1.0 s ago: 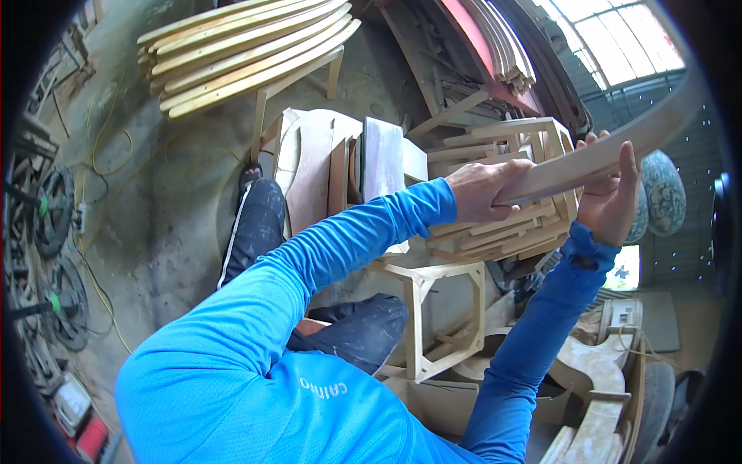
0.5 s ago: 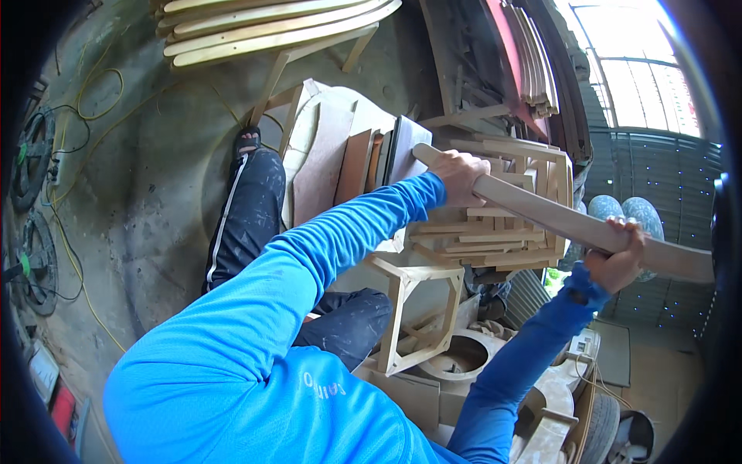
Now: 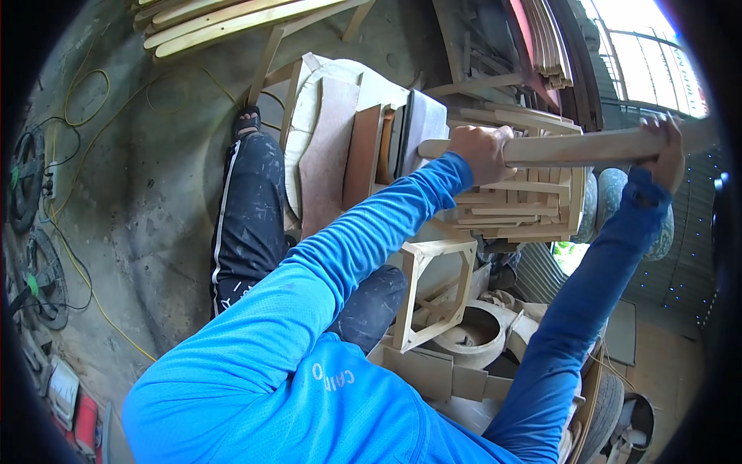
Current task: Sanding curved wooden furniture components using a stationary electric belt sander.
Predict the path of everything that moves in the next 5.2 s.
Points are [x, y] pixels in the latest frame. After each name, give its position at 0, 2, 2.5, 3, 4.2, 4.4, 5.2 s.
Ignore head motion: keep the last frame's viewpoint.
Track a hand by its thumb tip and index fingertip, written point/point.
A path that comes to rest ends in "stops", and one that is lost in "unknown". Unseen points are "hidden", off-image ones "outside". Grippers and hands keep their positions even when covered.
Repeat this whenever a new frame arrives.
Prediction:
long curved wooden slat: [597, 147] [488, 341] [464, 352] [451, 337] [402, 281] [399, 263] [394, 282]
left hand: [510, 167]/[502, 143] [446, 224]/[462, 190] [448, 195]/[439, 169] [430, 210]/[431, 181] [449, 265]/[434, 235] [455, 246]/[433, 220] [448, 261]/[432, 243]
right hand: [658, 126]/[662, 114] [549, 448]/[546, 444] [499, 450]/[493, 445] outside [390, 393]/[389, 392] [377, 383]/[373, 380] [373, 391]/[371, 390]

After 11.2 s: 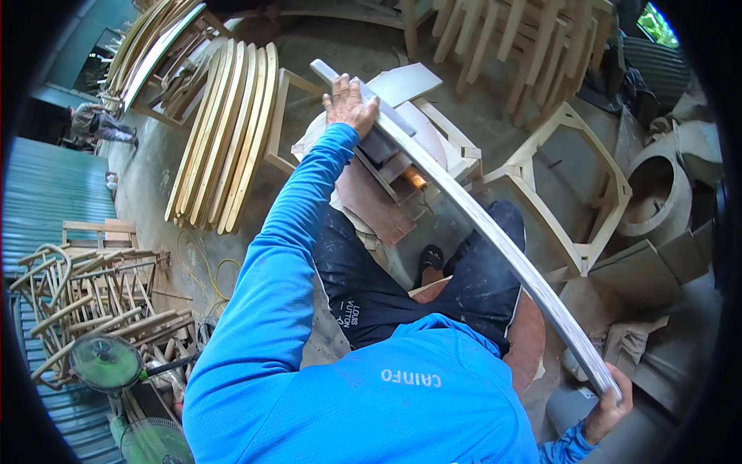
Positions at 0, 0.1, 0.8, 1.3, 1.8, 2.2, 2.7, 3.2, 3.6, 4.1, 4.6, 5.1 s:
long curved wooden slat: [473, 212] [473, 215] [411, 157] [363, 102] [366, 108] [478, 218] [436, 183] [361, 101] [341, 81] [437, 187] [436, 174] [360, 92]
left hand: [377, 100]/[354, 80] [386, 100]/[362, 79] [366, 89]/[344, 67] [317, 39]/[290, 23] [331, 63]/[305, 43] [399, 122]/[371, 96] [386, 105]/[362, 81] [320, 46]/[298, 34] [316, 44]/[294, 28] [420, 152]/[397, 121] [418, 138]/[394, 110] [340, 51]/[325, 36]
right hand: [605, 389]/[614, 368] [587, 391]/[601, 372] [568, 363]/[577, 334] [477, 247]/[480, 216] [487, 249]/[487, 215] [606, 409]/[619, 385] [588, 400]/[602, 372] [501, 263]/[503, 229] [450, 185]/[447, 156] [579, 346]/[581, 320] [587, 334]/[588, 319] [465, 206]/[475, 182]

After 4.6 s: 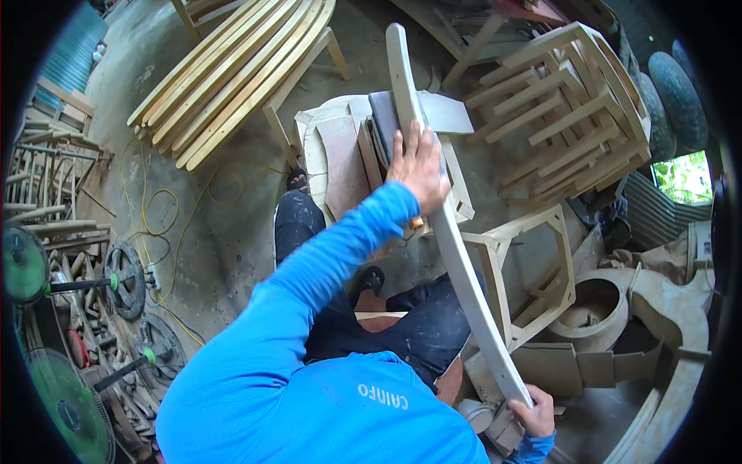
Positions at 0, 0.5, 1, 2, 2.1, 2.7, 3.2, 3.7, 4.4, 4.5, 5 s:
long curved wooden slat: [443, 226] [414, 107] [453, 235] [403, 111] [399, 100] [384, 51] [391, 32] [415, 9] [415, 119] [410, 139] [416, 124]
left hand: [441, 182]/[433, 142] [409, 51]/[403, 27] [447, 196]/[435, 152] [399, 50]/[390, 23] [397, 39]/[391, 11] [388, 1]/outside outside outside [426, 101]/[389, 68] [417, 113]/[377, 77] [415, 82]/[383, 56]
right hand: [512, 407]/[514, 395] [462, 272]/[479, 254] [512, 428]/[521, 408] [448, 271]/[460, 247] [441, 255]/[453, 229] [417, 168]/[429, 145] [403, 111]/[419, 89] [402, 101]/[419, 83] [447, 268]/[461, 245] [447, 305]/[461, 283] [461, 289]/[471, 262]

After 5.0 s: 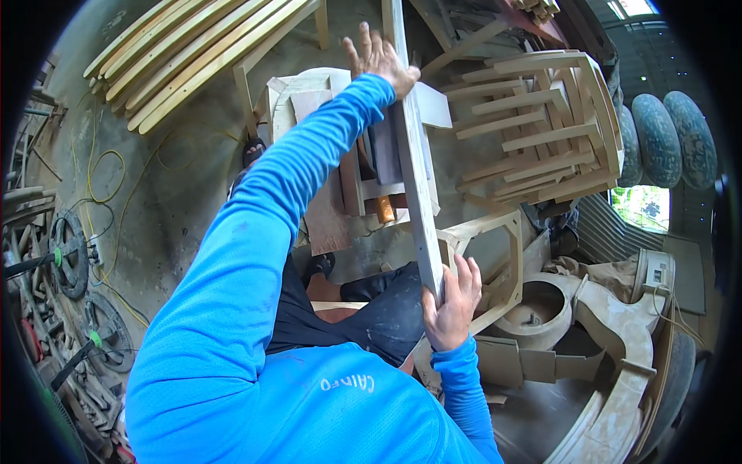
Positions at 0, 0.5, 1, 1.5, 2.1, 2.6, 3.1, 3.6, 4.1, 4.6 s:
long curved wooden slat: [407, 116] [394, 61] [382, 15] [475, 27] [621, 184] [628, 112] [547, 211] [605, 234] [512, 43] [497, 202]
left hand: [410, 69]/[380, 35] [409, 5]/outside outside unknown
right hand: [431, 291]/[444, 266] [407, 202]/[424, 176] [399, 127]/[419, 103] [391, 96]/[420, 74] [423, 85]/[430, 74] [414, 111]/[420, 103] [405, 85]/[422, 69] [426, 128]/[435, 110] [449, 250]/[458, 242] [433, 356]/[443, 347]

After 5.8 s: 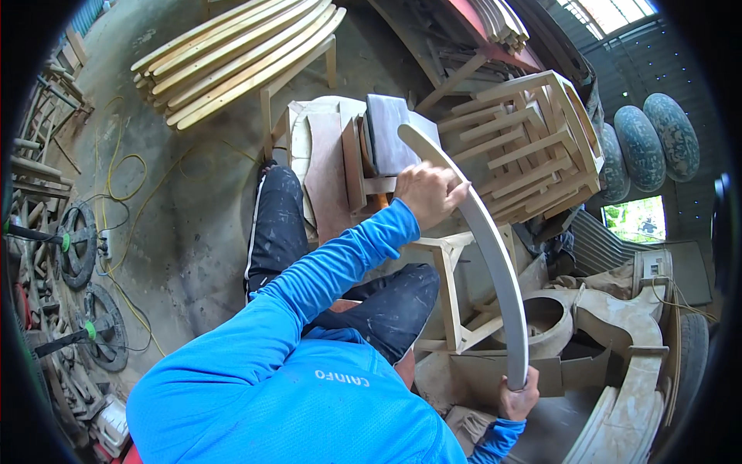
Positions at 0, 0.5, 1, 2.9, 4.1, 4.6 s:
long curved wooden slat: [487, 235] [507, 204] [561, 104] [518, 267] [514, 267] [580, 95]
left hand: [470, 193]/[451, 189] [469, 142]/[461, 152] [465, 97]/[470, 122] [469, 220]/[468, 203] [474, 192]/[456, 191] [463, 104]/[469, 133]
right hand: [506, 378]/[521, 369] [568, 360]/[585, 328] unknown

